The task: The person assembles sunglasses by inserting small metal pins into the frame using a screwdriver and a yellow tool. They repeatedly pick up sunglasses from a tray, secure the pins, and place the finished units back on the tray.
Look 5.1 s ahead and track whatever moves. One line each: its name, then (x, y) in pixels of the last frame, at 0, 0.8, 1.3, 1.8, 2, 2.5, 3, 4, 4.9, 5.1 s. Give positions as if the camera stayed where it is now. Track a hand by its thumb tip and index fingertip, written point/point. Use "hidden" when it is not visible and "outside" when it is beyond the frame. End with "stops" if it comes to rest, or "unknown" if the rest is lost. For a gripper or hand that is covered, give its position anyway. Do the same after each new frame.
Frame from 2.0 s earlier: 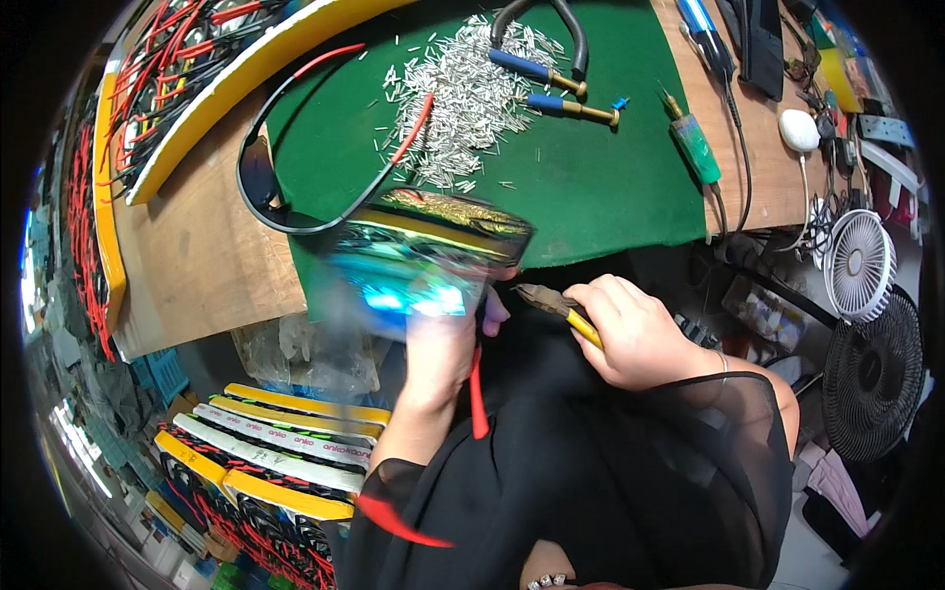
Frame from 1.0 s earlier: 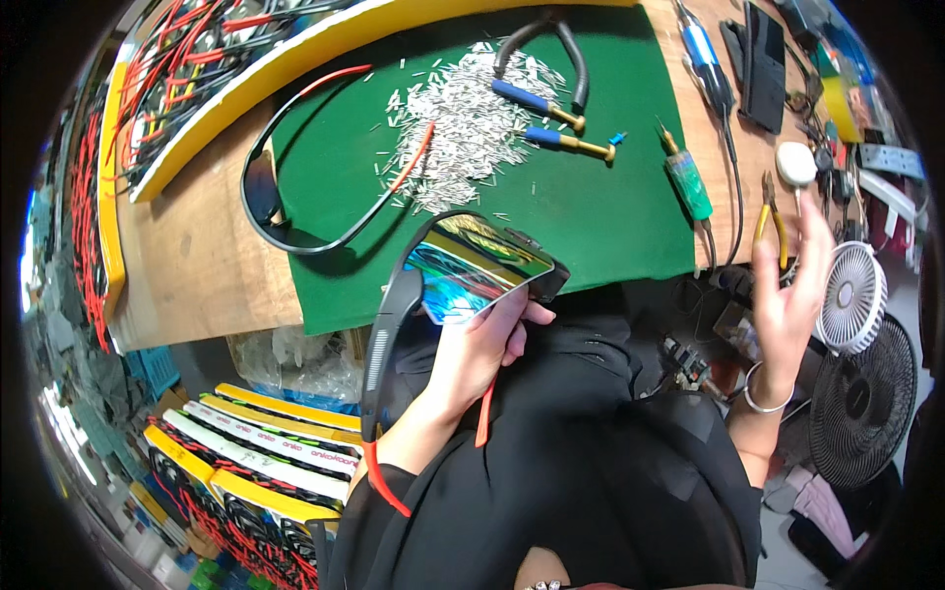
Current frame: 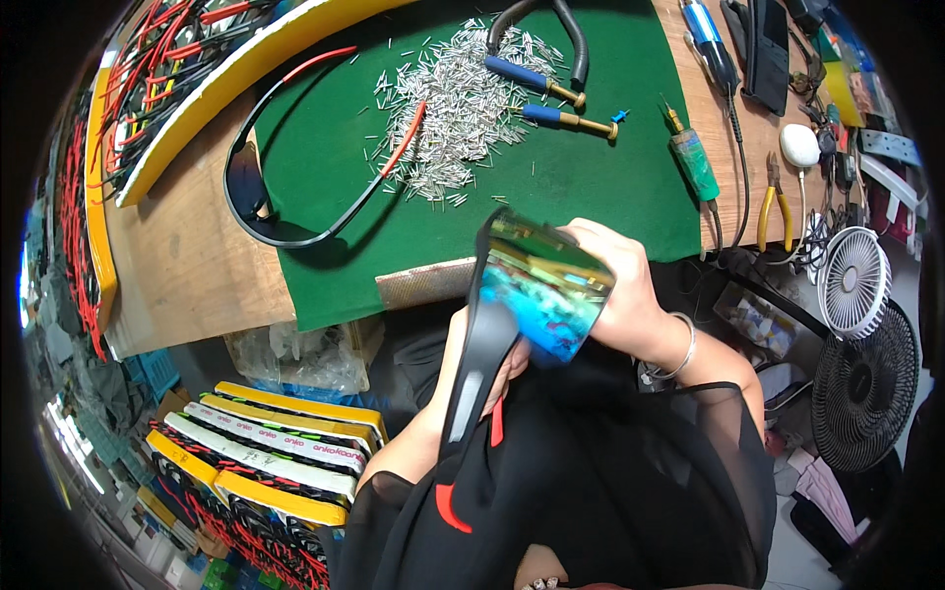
mirrored sunglasses with red tips: (539, 288) (425, 295) (368, 273) (396, 258) (399, 252) (416, 267) (377, 219) (397, 245) (427, 235) (434, 240)
green electric screwdriver: (692, 162) (692, 162) (659, 186) (597, 191) (615, 188) (596, 194) (589, 194) (578, 199) (560, 278) (559, 275)
left hand: (519, 307)/(540, 306) (484, 277)/(505, 295) (450, 266)/(474, 284) (476, 264)/(501, 285) (482, 260)/(507, 283) (468, 261)/(486, 288) (461, 250)/(490, 270) (467, 252)/(492, 270) (472, 245)/(505, 275) (475, 247)/(502, 279)
right hand: (557, 258)/(544, 247) (645, 209)/(656, 157) (642, 195)/(641, 144) (592, 212)/(584, 157) (586, 220)/(574, 176) (584, 223)/(558, 185) (579, 222)/(540, 191) (570, 223)/(531, 185) (561, 285)/(523, 266) (559, 283)/(523, 262)

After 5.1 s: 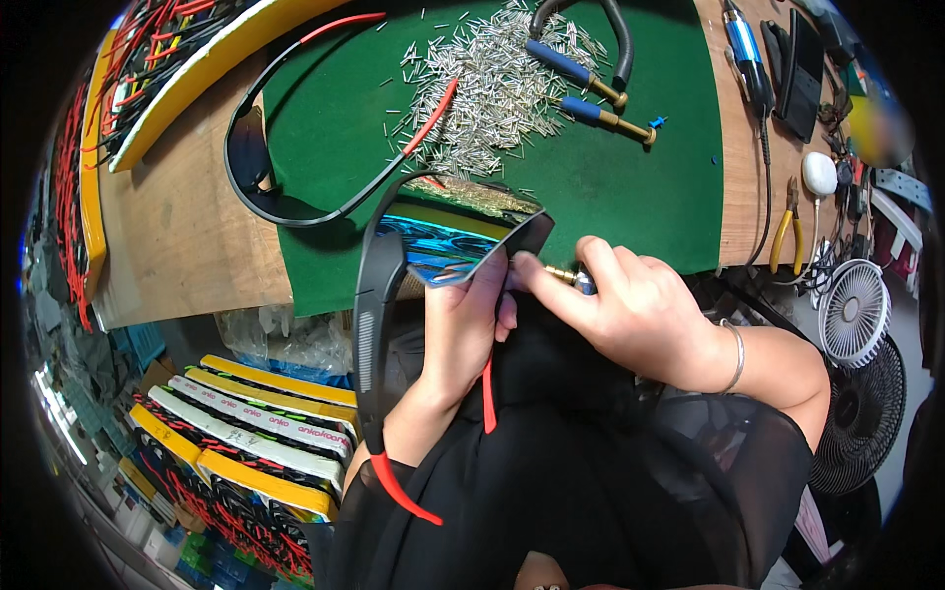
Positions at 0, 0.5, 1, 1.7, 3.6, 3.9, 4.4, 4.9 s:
mirrored sunglasses with red tips: (450, 229) (463, 206) (472, 206) (478, 192) (274, 189) (247, 169) (226, 32) hidden
mirrored sunglasses with red tips: (247, 150) (247, 150) (247, 150) (247, 150) (254, 182) (231, 161) (206, 16) hidden
green electric screwdriver: (583, 280) (578, 275) hidden hidden (725, 204) stops
left hand: (495, 241)/(520, 277) (494, 246)/(521, 272) (493, 249)/(522, 274) (493, 242)/(523, 267) (255, 166)/(246, 158) (253, 181)/(236, 166) (213, 20)/outside unknown
right hand: (579, 287)/(545, 262) (574, 284)/(549, 260) (564, 287)/(536, 258) (576, 289)/(548, 250) (539, 246)/(527, 242) (531, 232)/(518, 230) (541, 250)/(521, 241) outside

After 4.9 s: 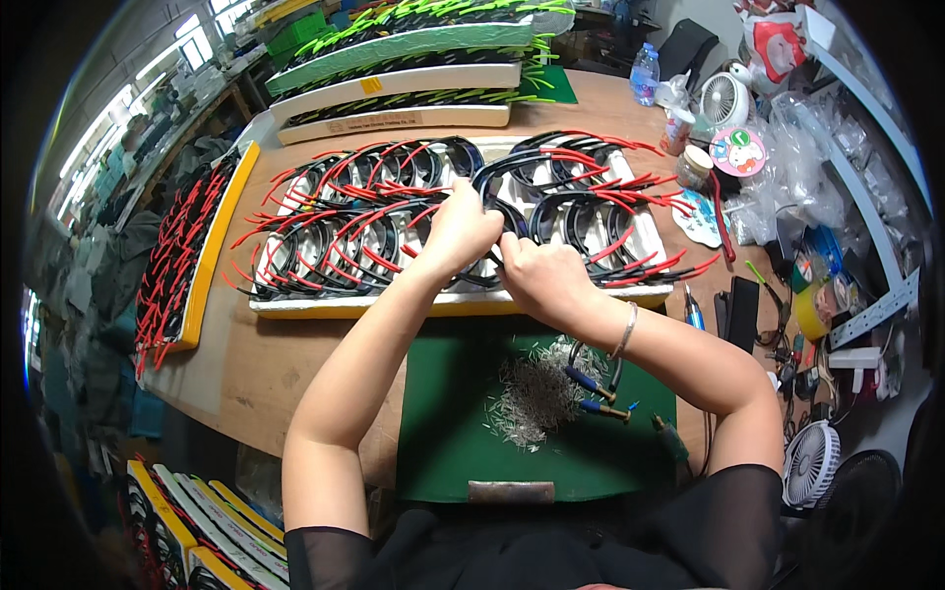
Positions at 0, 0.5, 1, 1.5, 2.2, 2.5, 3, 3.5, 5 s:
mirrored sunglasses with red tips: (490, 199) (518, 136) (494, 156) (488, 166) (490, 168) (490, 168) (490, 168) (490, 168) hidden
mirrored sunglasses with red tips: (486, 195) (516, 131) (489, 156) (483, 166) (485, 169) (485, 169) (485, 169) (485, 169) hidden
mirrored sunglasses with red tips: (510, 242) (510, 242) (510, 242) (510, 242) (507, 234) (468, 214) (417, 339) (397, 408) (574, 523)
mirrored sunglasses with red tips: (502, 242) (502, 242) (502, 242) (502, 242) (499, 234) (460, 211) (411, 333) (394, 414) (392, 412)
left hand: (491, 209)/(466, 195) (486, 184)/(457, 167) (474, 189)/(462, 185) (476, 190)/(456, 180) (502, 280)/(496, 275) (455, 236)/(446, 232) (360, 402)/(365, 394) (340, 447)/(345, 438) (571, 495)/(581, 489)
right hand: (507, 267)/(518, 253) (528, 165)/(541, 155) (494, 189)/(497, 182) (485, 207)/(502, 190) (538, 270)/(547, 248) (537, 277)/(549, 264) (553, 342)/(558, 316) (512, 442)/(509, 422) (579, 474)/(575, 461)

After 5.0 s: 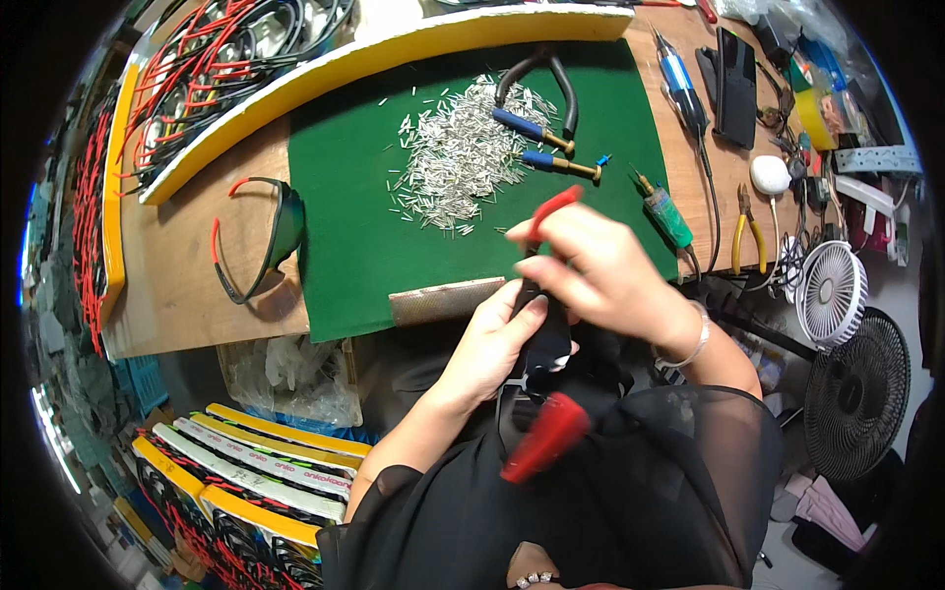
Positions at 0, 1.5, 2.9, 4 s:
mirrored sunglasses with red tips: (546, 339) (452, 268) (453, 292) (466, 324)
blue and brass screwdriver: (561, 165) (554, 155) (566, 305) (555, 299)
left hand: (539, 295)/(553, 284) (520, 308)/(540, 322) (517, 305)/(538, 320) (523, 306)/(540, 334)
right hand: (540, 257)/(530, 235) (556, 172)/(564, 155) (569, 311)/(569, 305) (556, 310)/(570, 305)

